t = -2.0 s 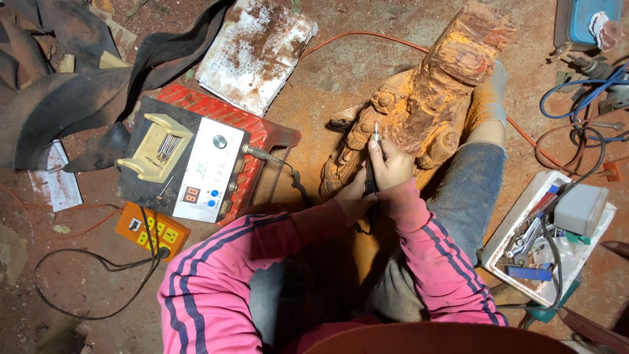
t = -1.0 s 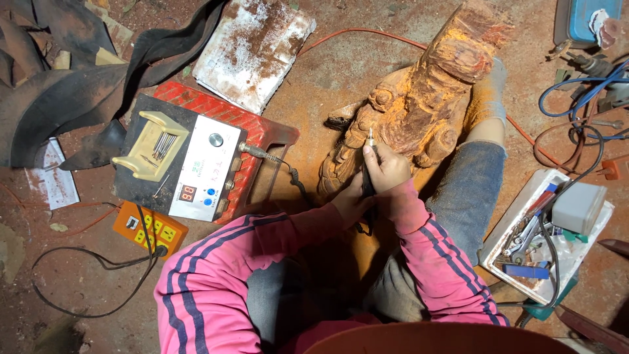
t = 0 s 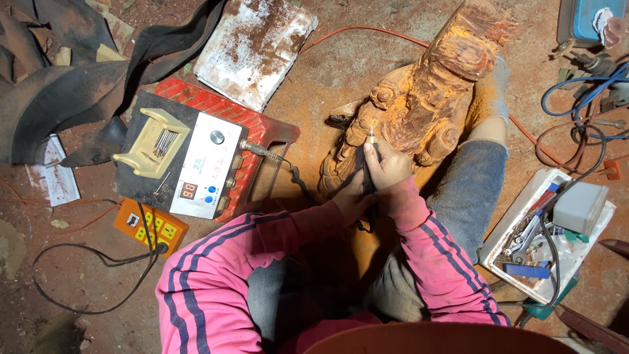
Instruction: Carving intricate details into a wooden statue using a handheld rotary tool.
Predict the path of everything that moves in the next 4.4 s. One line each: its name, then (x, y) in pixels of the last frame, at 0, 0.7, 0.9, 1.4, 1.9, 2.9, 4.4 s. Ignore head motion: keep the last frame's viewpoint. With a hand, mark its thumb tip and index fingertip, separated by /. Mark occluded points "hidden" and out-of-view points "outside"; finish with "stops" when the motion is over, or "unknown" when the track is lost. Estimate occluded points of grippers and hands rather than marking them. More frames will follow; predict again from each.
black rotary carving handpiece: (370, 177) (366, 177) (365, 178) (351, 166) (348, 169) (364, 168) (354, 169)
left hand: (378, 197)/(374, 166) (379, 197)/(374, 166) (378, 197)/(374, 168) (360, 183)/(353, 157) (356, 185)/(350, 164) (371, 186)/(364, 173) (367, 189)/(357, 176)
right hand: (365, 146)/(373, 158) (363, 149)/(373, 159) (360, 149)/(370, 159) (364, 139)/(360, 156) (360, 142)/(358, 159) (371, 139)/(370, 156) (355, 141)/(362, 161)

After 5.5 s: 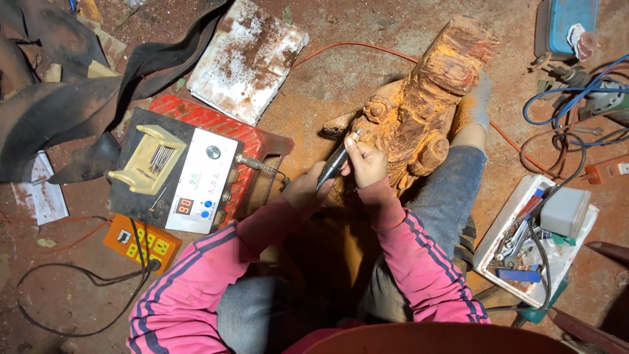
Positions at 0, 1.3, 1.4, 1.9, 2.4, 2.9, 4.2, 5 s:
black rotary carving handpiece: (332, 165) (332, 165) (333, 164) (328, 165) (318, 159) (320, 155) (383, 171) (402, 172)
left hand: (340, 182)/(336, 167) (332, 184)/(323, 176) (331, 184)/(322, 175) (326, 184)/(317, 175) (314, 173)/(310, 162) (315, 168)/(311, 157) (394, 184)/(387, 171) (414, 174)/(403, 166)
right hand: (349, 140)/(343, 165) (349, 141)/(342, 161) (351, 141)/(344, 161) (348, 145)/(340, 159) (341, 146)/(331, 150) (346, 141)/(335, 145) (371, 144)/(379, 155) (364, 151)/(386, 149)

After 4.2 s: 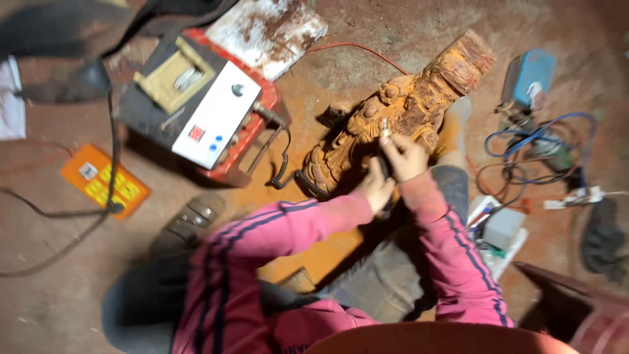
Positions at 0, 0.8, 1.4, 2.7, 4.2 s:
black rotary carving handpiece: (384, 167) (390, 175) (389, 175) (389, 175) (363, 156)
left hand: (393, 180)/(385, 169) (399, 179)/(385, 172) (397, 183)/(386, 175) (390, 180)/(383, 174) (363, 162)/(364, 161)
right hand: (383, 138)/(385, 152) (365, 147)/(384, 150) (365, 146)/(385, 152) (367, 143)/(386, 151) (365, 135)/(370, 154)

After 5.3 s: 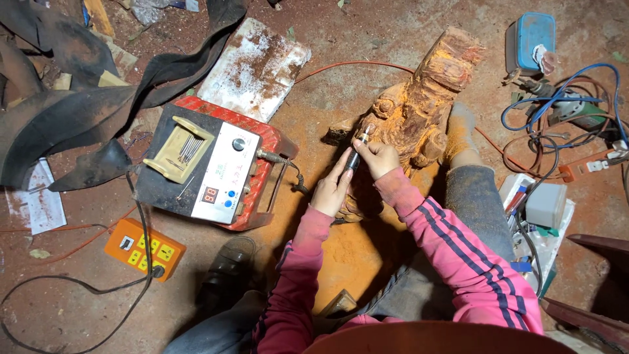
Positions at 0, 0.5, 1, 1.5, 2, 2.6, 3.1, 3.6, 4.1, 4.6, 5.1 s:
black rotary carving handpiece: (352, 161) (348, 155) (337, 129) (335, 127) (335, 126) (337, 126) (335, 124) (334, 122) (335, 121) (336, 119) (352, 144)
left hand: (347, 172)/(349, 151) (347, 165)/(350, 143) (345, 138)/(353, 122) (338, 135)/(347, 118) (337, 135)/(347, 117) (337, 137)/(348, 118) (332, 131)/(345, 115) (332, 130)/(343, 114) (332, 127)/(345, 113) (334, 126)/(349, 109) (349, 159)/(354, 134)
right hand: (357, 145)/(359, 160) (357, 138)/(353, 147) (350, 121)/(344, 124) (350, 120)/(341, 122) (350, 121)/(342, 124) (351, 119)/(343, 122) (351, 119)/(343, 122) (348, 119)/(340, 124) (351, 115)/(340, 120) (352, 114)/(342, 118) (362, 126)/(352, 134)

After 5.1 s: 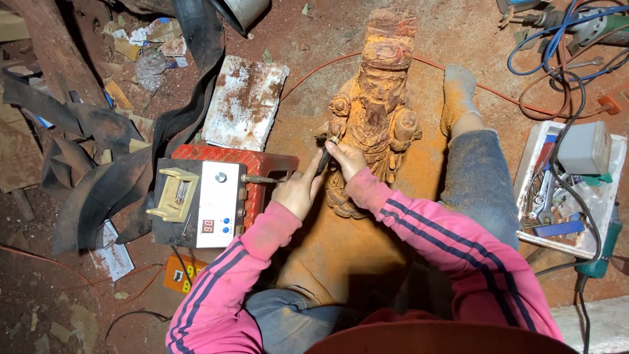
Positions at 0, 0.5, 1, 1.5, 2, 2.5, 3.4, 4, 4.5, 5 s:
black rotary carving handpiece: (323, 162) (328, 165) (377, 172) (381, 170) (382, 170) (380, 170) (365, 175) (364, 175) (358, 175) (356, 178)
left hand: (319, 178)/(320, 153) (325, 180)/(322, 155) (385, 183)/(364, 170) (391, 178)/(376, 168) (393, 180)/(385, 168) (391, 180)/(380, 168) (368, 182)/(371, 180) (366, 183)/(368, 180) (362, 183)/(363, 178) (359, 186)/(359, 179)
right hand: (330, 142)/(326, 152) (330, 145)/(330, 157) (355, 145)/(370, 151) (352, 149)/(374, 152) (353, 148)/(375, 153) (354, 151)/(375, 153) (351, 152)/(368, 156) (354, 151)/(367, 155) (351, 153)/(369, 158) (350, 158)/(367, 163)

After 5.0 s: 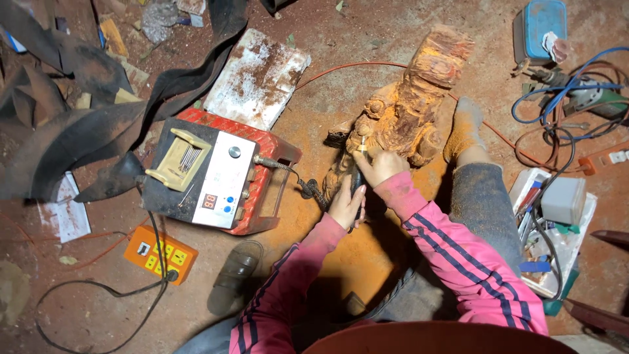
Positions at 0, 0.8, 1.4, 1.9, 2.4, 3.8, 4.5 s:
black rotary carving handpiece: (357, 177) (360, 169) (369, 163) (347, 160) (350, 170) (355, 173) (347, 169)
left hand: (360, 187)/(359, 179) (362, 178)/(361, 172) (376, 170)/(373, 169) (354, 172)/(346, 163) (351, 179)/(350, 177) (354, 182)/(362, 188) (346, 176)/(348, 179)
right hand: (356, 156)/(369, 165) (361, 147)/(372, 159) (369, 137)/(380, 151) (354, 135)/(356, 149) (355, 149)/(365, 160) (352, 151)/(364, 164) (356, 144)/(364, 161)

